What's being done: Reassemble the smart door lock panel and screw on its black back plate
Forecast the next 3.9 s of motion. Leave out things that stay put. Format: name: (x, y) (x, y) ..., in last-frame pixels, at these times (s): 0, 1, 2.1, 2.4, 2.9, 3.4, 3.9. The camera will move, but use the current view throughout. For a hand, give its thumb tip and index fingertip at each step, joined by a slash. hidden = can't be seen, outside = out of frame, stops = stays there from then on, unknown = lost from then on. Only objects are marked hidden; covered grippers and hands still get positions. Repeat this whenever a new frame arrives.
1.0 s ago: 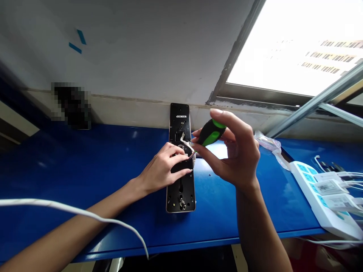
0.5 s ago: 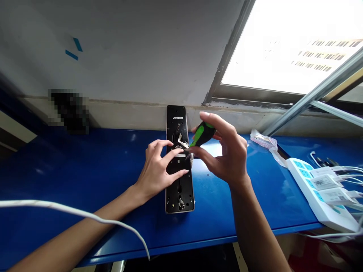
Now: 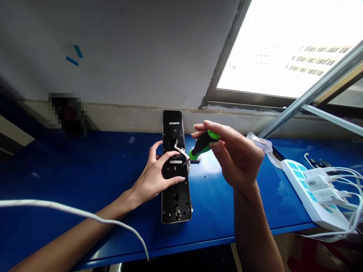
green and black screwdriver: (201, 146) (200, 150) (195, 157) (200, 160) (205, 153) (226, 154) (220, 150)
left hand: (182, 177)/(178, 154) (181, 185)/(180, 166) (182, 186)/(181, 168) (182, 186)/(180, 168) (183, 185)/(182, 168) (200, 181)/(204, 171) (206, 180)/(205, 176)
right hand: (210, 146)/(207, 125) (210, 149)/(205, 127) (205, 159)/(201, 132) (194, 164)/(202, 138) (197, 160)/(211, 127) (218, 152)/(222, 131) (215, 148)/(220, 132)

